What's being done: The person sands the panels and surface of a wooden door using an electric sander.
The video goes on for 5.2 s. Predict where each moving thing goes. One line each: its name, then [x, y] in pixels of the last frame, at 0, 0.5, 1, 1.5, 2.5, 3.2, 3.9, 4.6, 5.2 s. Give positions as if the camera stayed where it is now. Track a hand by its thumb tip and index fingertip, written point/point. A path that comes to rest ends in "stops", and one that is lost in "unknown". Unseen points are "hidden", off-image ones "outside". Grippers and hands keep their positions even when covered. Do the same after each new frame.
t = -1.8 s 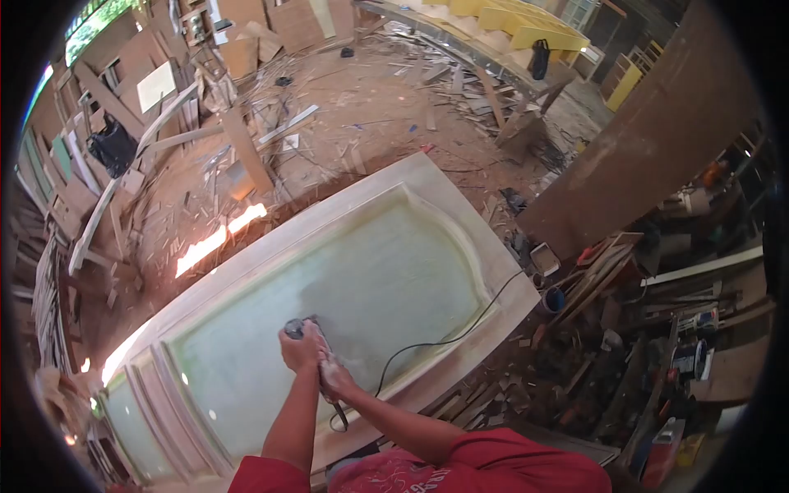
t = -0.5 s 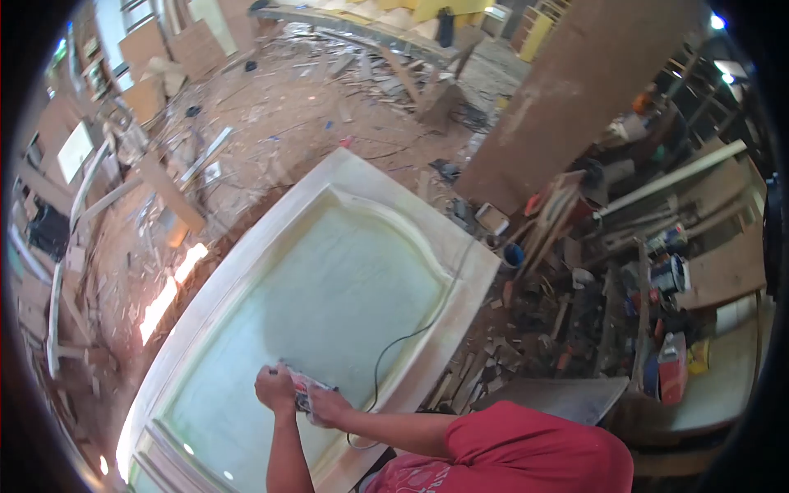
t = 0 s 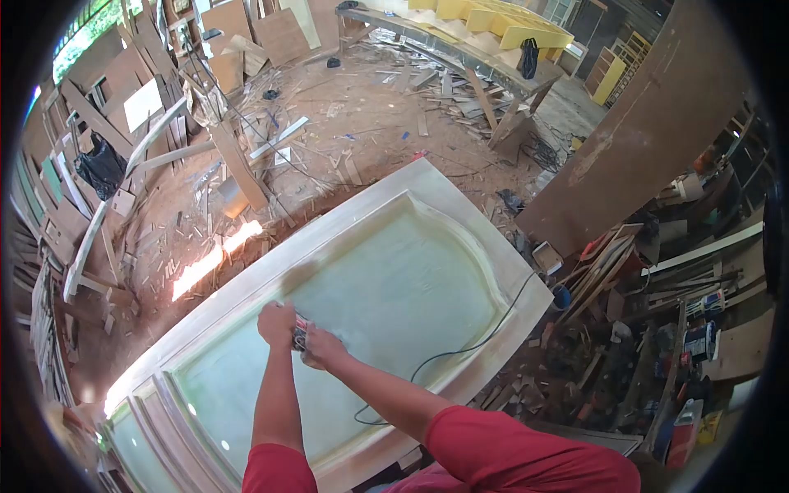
corded electric sander: [300, 333] [361, 399] [313, 337] [301, 324] [311, 311] [367, 364] [334, 307] [345, 320] [381, 341]
left hand: [288, 301]/[282, 311] [346, 378]/[340, 382] [299, 307]/[296, 320] [288, 294]/[285, 305] [297, 282]/[298, 293] [353, 335]/[349, 343] [323, 277]/[320, 287] [333, 291]/[332, 299] [368, 310]/[366, 319]
right hand: [307, 350]/[310, 330] [370, 422]/[372, 403] [321, 359]/[326, 340] [298, 348]/[312, 323] [316, 319]/[314, 299] [364, 380]/[370, 346] [338, 316]/[339, 294] [355, 337]/[351, 306] [380, 360]/[388, 327]

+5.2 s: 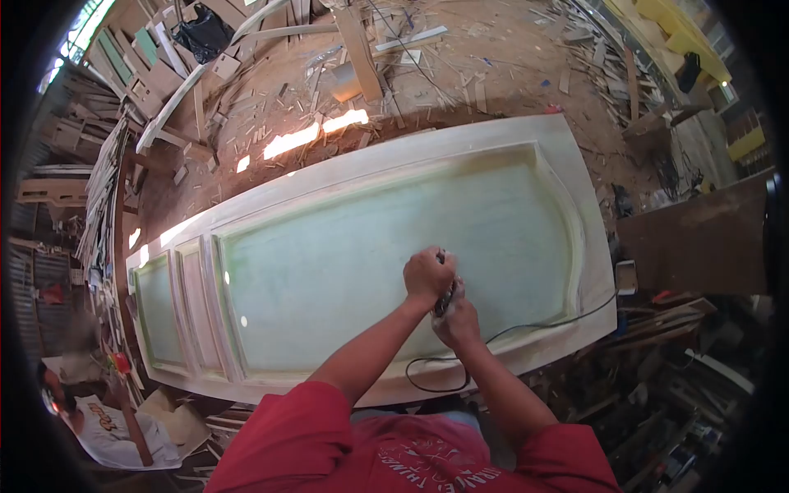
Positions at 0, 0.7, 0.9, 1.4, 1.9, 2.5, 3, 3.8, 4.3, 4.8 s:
corded electric sander: [445, 291] [417, 249] [421, 289] [380, 300] [323, 255] [369, 347] [292, 284] [341, 326] [297, 317] [261, 275]
left hand: [447, 253]/[442, 261] [415, 209]/[411, 216] [415, 251]/[413, 257] [369, 266]/[371, 271] [309, 211]/[314, 215] [366, 316]/[364, 321] [282, 250]/[286, 257] [331, 298]/[333, 303] [285, 288]/[290, 294] [245, 244]/[252, 252]
right hand: [434, 309]/[458, 278] [406, 266]/[428, 236] [408, 302]/[433, 274] [369, 309]/[376, 284] [301, 258]/[312, 224] [355, 359]/[359, 326] [282, 295]/[281, 268] [336, 339]/[336, 311] [294, 331]/[288, 302] [255, 283]/[255, 258]

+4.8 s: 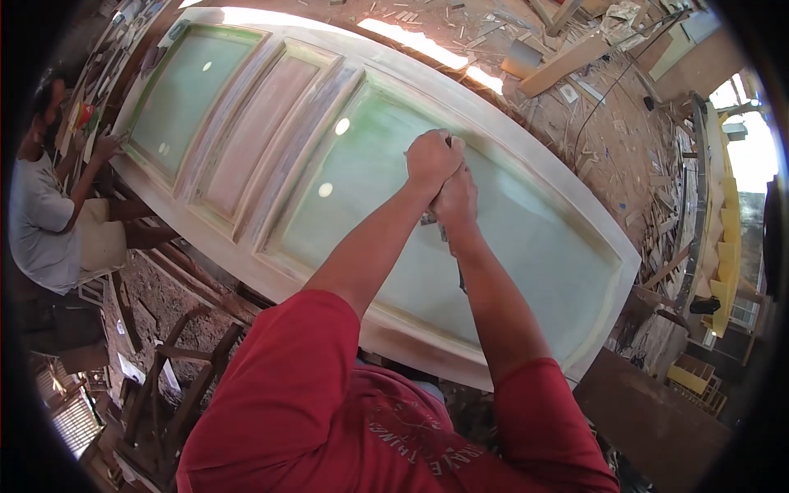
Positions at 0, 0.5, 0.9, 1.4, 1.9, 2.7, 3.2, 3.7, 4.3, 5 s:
corded electric sander: [439, 182] [477, 283] [475, 293] [445, 190] [483, 249] [526, 276] [415, 197] [426, 217] [535, 296] [411, 208]
left hand: [456, 141]/[446, 151] [497, 252]/[487, 255] [496, 266]/[486, 270] [456, 144]/[447, 152] [501, 213]/[489, 218] [438, 234]/[437, 198] [391, 178]/[385, 162] [425, 185]/[414, 195] [542, 278]/[530, 279] [396, 180]/[389, 192]
right hand: [424, 183]/[447, 160] [459, 289]/[483, 261] [459, 298]/[483, 270] [431, 190]/[447, 159] [467, 253]/[489, 223] [523, 281]/[553, 272] [414, 215]/[432, 175] [421, 230]/[429, 197] [529, 306]/[539, 282] [413, 221]/[407, 182]

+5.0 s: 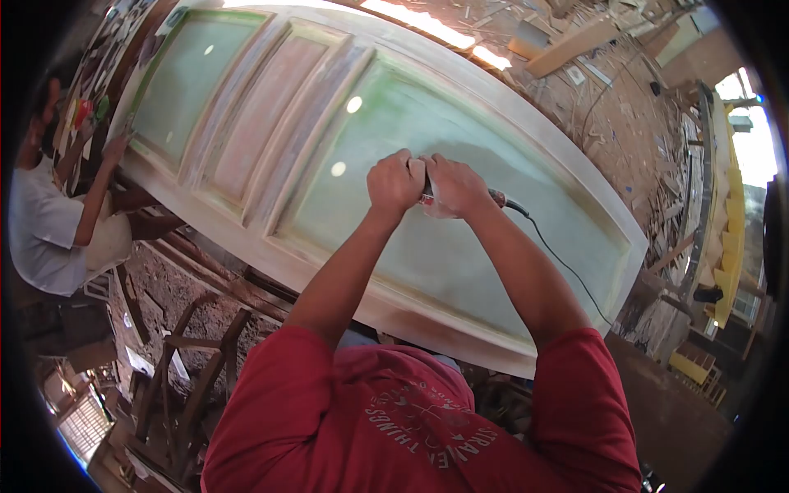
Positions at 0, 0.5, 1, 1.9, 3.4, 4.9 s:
corded electric sander: [429, 187] [365, 166] [497, 237] [514, 241] [564, 279] [427, 174]
left hand: [414, 159]/[407, 171] [350, 136]/[343, 149] [497, 212]/[483, 216] [518, 214]/[505, 217] [578, 260]/[568, 259] [433, 143]/[425, 151]
right hand: [431, 201]/[424, 161] [375, 177]/[365, 145] [493, 250]/[500, 219] [505, 251]/[520, 226] [558, 280]/[575, 271] [423, 191]/[440, 161]

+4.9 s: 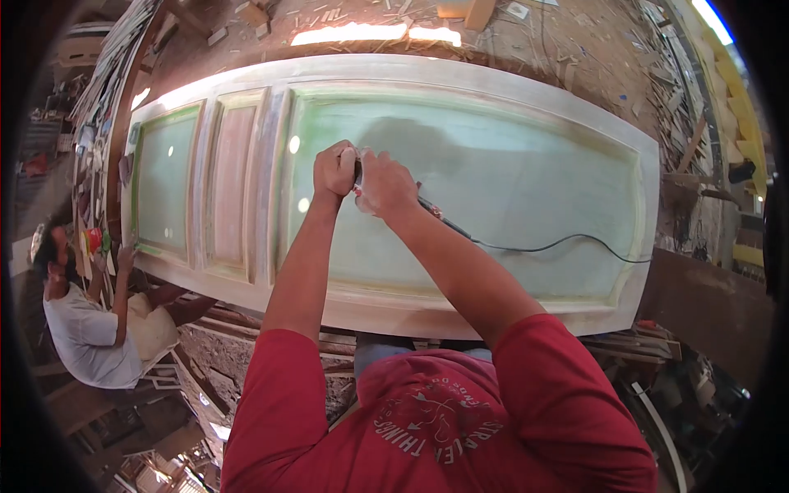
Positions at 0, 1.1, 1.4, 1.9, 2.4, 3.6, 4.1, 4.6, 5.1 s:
corded electric sander: [361, 179] [554, 210] [474, 183] [339, 185] [434, 189] [366, 181] [303, 202] [378, 201] [298, 228]
left hand: [350, 149]/[352, 159] [563, 173]/[556, 175] [467, 140]/[464, 145] [321, 148]/[324, 162] [424, 147]/[422, 156] [343, 149]/[346, 159] [276, 176]/[282, 183] [357, 168]/[359, 178] [291, 197]/[292, 203]
right hand: [366, 195]/[369, 160] [542, 211]/[564, 196] [462, 184]/[482, 162] [342, 189]/[344, 163] [430, 193]/[444, 168] [356, 193]/[364, 158] [308, 203]/[302, 180] [374, 211]/[378, 178] [290, 241]/[300, 206]

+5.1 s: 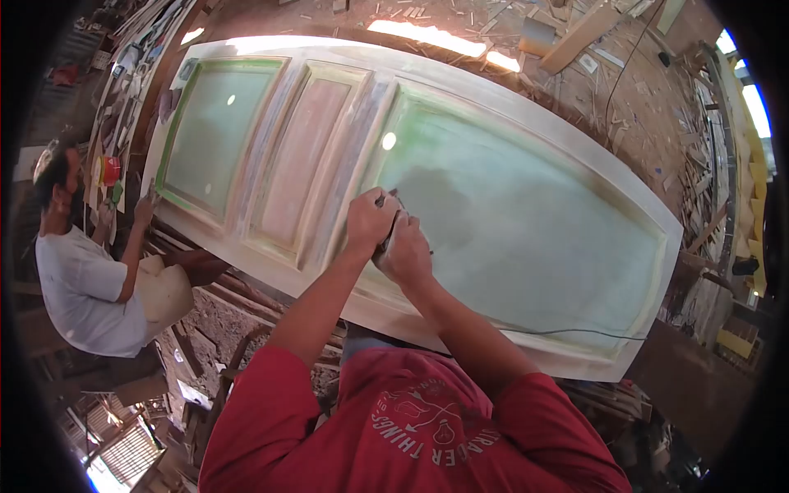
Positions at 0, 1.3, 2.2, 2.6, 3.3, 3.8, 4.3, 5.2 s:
corded electric sander: [390, 234] [371, 231] [392, 131] [367, 207] [384, 166] [394, 153] [362, 252] [379, 203]
left hand: [392, 201]/[386, 205] [382, 202]/[377, 205] [420, 100]/[414, 102] [390, 177]/[383, 178] [411, 136]/[402, 137] [421, 121]/[413, 122] [377, 226]/[370, 227] [405, 173]/[395, 172]
right hand: [377, 244]/[398, 213] [352, 245]/[389, 210] [375, 127]/[411, 119] [347, 214]/[392, 190] [366, 166]/[405, 151] [376, 155]/[413, 141] [341, 263]/[379, 235] [365, 208]/[387, 181]

